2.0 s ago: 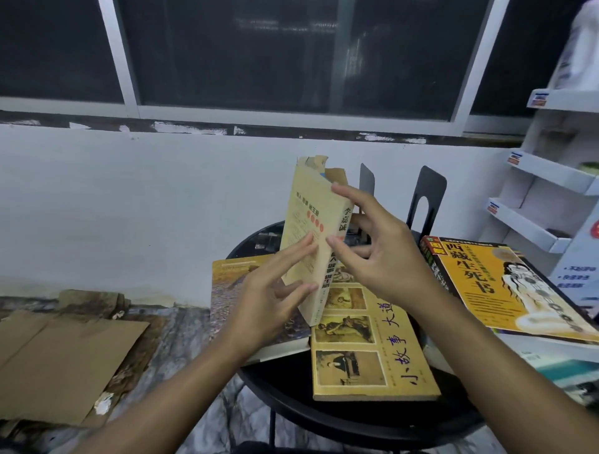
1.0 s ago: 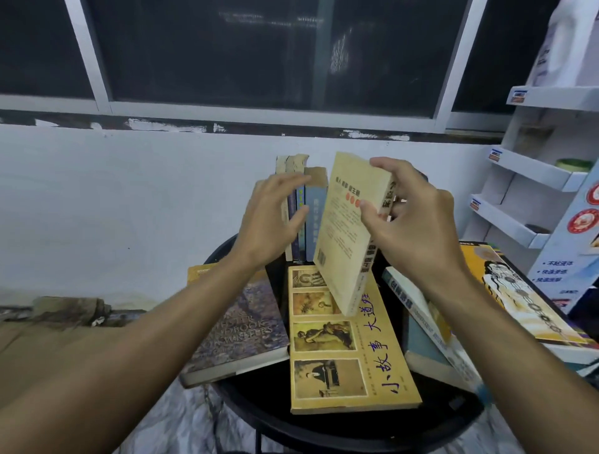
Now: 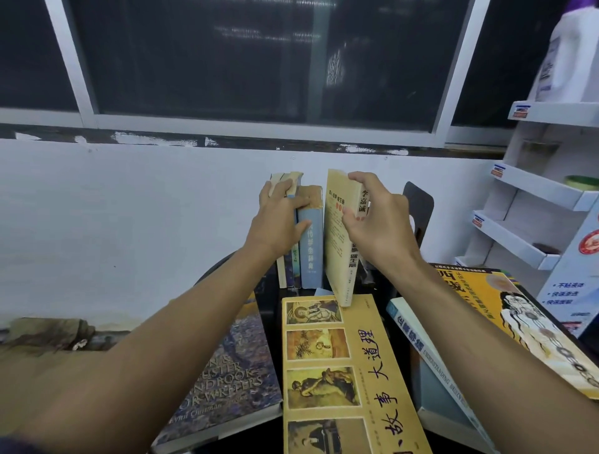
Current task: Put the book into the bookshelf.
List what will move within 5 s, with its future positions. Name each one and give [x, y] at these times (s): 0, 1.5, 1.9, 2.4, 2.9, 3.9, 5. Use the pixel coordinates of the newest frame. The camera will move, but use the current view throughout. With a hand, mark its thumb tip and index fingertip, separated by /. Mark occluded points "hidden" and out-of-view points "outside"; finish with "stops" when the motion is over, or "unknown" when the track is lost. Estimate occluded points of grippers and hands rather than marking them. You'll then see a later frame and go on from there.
cream paperback book: [342, 239] [327, 235] stops
orange book with dark spine: [515, 323] [515, 323] [515, 323] [515, 323] [515, 323] [527, 336] [542, 254]
left hand: [307, 221]/[306, 196] [305, 220]/[303, 197] [306, 220]/[303, 197] [311, 220]/[311, 187] [451, 283]/[441, 255] [460, 306]/[450, 271] [468, 265]/[482, 210]
right hand: [348, 206]/[352, 172] [328, 236]/[322, 188] [326, 236]/[320, 191] [346, 243]/[354, 192] [487, 288]/[476, 259] [520, 315]/[512, 278] [523, 261]/[552, 210]

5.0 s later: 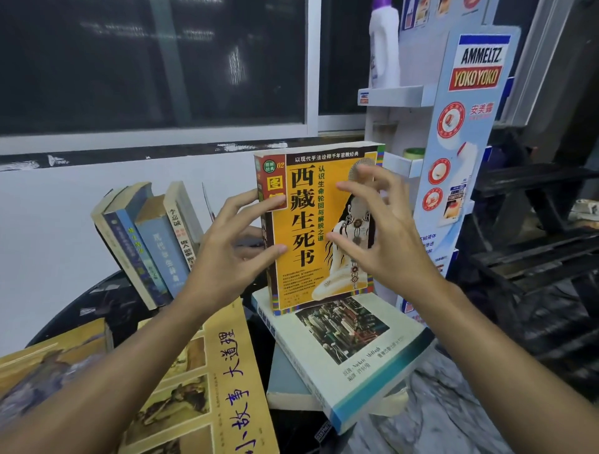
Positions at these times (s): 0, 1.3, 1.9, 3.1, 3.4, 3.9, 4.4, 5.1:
orange book with dark spine: [320, 227] [373, 253] [335, 254] [159, 240] [163, 236] [162, 225] [175, 232] [178, 237]
left hand: [282, 248]/[279, 195] [380, 313]/[363, 247] [280, 264]/[276, 222] [172, 229]/[164, 202] [169, 229]/[160, 203] [166, 231]/[158, 202] stops
right hand: [328, 234]/[340, 185] [368, 223]/[394, 155] [343, 196]/[368, 151] [165, 173]/[169, 135] [162, 177]/[165, 142] [165, 190]/[170, 160] [175, 204]/[179, 178] [188, 234]/[170, 179]

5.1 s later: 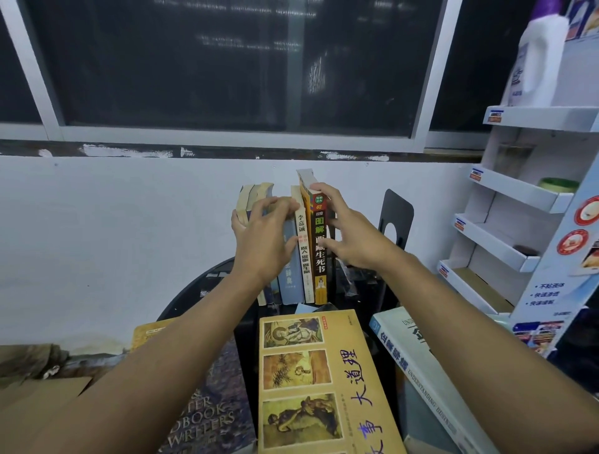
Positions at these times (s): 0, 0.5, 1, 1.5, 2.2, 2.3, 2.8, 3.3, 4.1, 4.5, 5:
yellow book with four pictures: [320, 388] [320, 388] [320, 388] [320, 388] [325, 409] [326, 409] [324, 368] [308, 292] [328, 300] [347, 299] [370, 294]
left hand: [297, 235]/[295, 203] [297, 234]/[294, 202] [301, 233]/[296, 202] [308, 319]/[304, 277] [306, 398]/[302, 349] [311, 406]/[303, 353] [272, 351]/[272, 303] [256, 293]/[261, 252] [302, 306]/[285, 264] [352, 364]/[354, 295] [394, 371]/[371, 289]
right hand: [318, 241]/[314, 184] [315, 237]/[309, 182] [314, 240]/[313, 179] [343, 346]/[345, 298] [341, 401]/[338, 338] [344, 402]/[340, 335] [359, 352]/[347, 316] [354, 289]/[344, 246] [321, 305]/[334, 224] [348, 293]/[368, 219] [381, 276]/[399, 224]

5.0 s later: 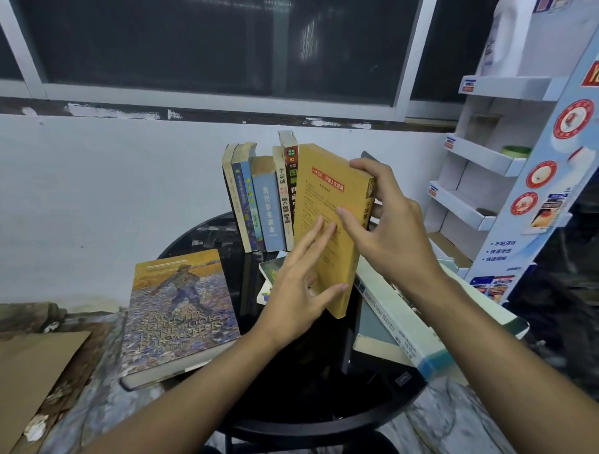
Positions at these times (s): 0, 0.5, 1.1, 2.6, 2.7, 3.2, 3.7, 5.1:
yellow book with four pictures: [332, 225] [358, 204] [354, 183] [305, 174] [307, 170] [308, 81] [303, 70] [297, 181]
left hand: [349, 284]/[333, 221] [328, 225]/[325, 186] [301, 167]/[295, 133] [293, 171]/[287, 137] [294, 171]/[287, 137] [292, 172]/[287, 142] [290, 173]/[283, 145] [288, 169]/[281, 137]
right hand: [339, 207]/[354, 164] [367, 160]/[386, 121] [364, 136]/[378, 103] [305, 144]/[311, 116] [309, 140]/[317, 111] [315, 47]/[336, 7] [313, 35]/outside [297, 176]/[297, 139]

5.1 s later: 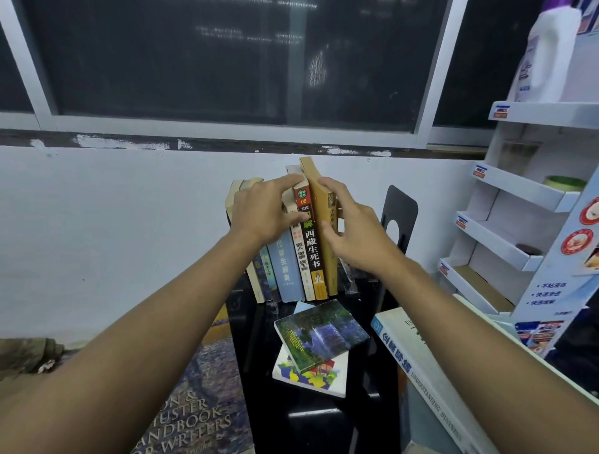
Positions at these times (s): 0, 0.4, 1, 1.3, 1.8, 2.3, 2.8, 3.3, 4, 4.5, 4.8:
yellow book with four pictures: [326, 234] [326, 234] [326, 234] [327, 235] [324, 237] [325, 236] [351, 238] stops
white and teal business book: [440, 379] [440, 379] [440, 379] [440, 379] [440, 379] [440, 379] [440, 379] [440, 379] [468, 378] [441, 371] [442, 363]
left hand: [310, 211]/[302, 174] [309, 208]/[302, 171] [313, 210]/[306, 172] [315, 210]/[307, 173] [314, 211]/[306, 176] [314, 212]/[307, 177] [311, 212]/[310, 176] [399, 304]/[392, 268] [441, 376]/[409, 326] [427, 354]/[406, 305] [420, 346]/[410, 291]
right hand: [321, 219]/[322, 177] [322, 225]/[319, 174] [320, 212]/[321, 175] [316, 206]/[318, 173] [317, 201]/[312, 173] [322, 203]/[315, 174] [350, 231]/[342, 196] [443, 309]/[427, 282] [484, 359]/[471, 324] [488, 366]/[485, 328] [493, 350]/[491, 312]

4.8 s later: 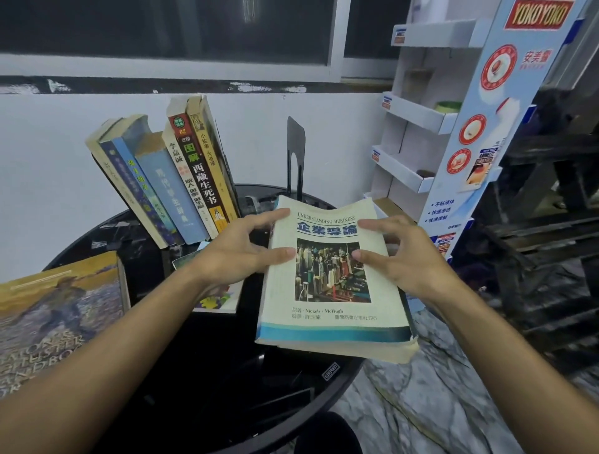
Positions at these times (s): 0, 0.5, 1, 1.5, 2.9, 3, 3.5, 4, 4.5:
white and teal business book: [332, 273] [318, 198] [314, 206] [335, 216] [279, 172] [276, 168] [261, 162] [248, 155] [249, 165]
left hand: [291, 256]/[289, 211] [274, 201]/[270, 135] [279, 215]/[281, 185] [313, 256]/[308, 181] [218, 145]/[215, 109] [217, 147]/[214, 117] [208, 151]/[202, 110] [200, 146]/[193, 99] [200, 145]/[193, 97]
right hand: [354, 250]/[359, 220] [360, 178]/[365, 142] [323, 188]/[328, 140] [327, 196]/[343, 109] [277, 113]/[291, 70] [271, 111]/[284, 70] [254, 113]/[263, 77] [238, 122]/[251, 88] [238, 137]/[248, 110]

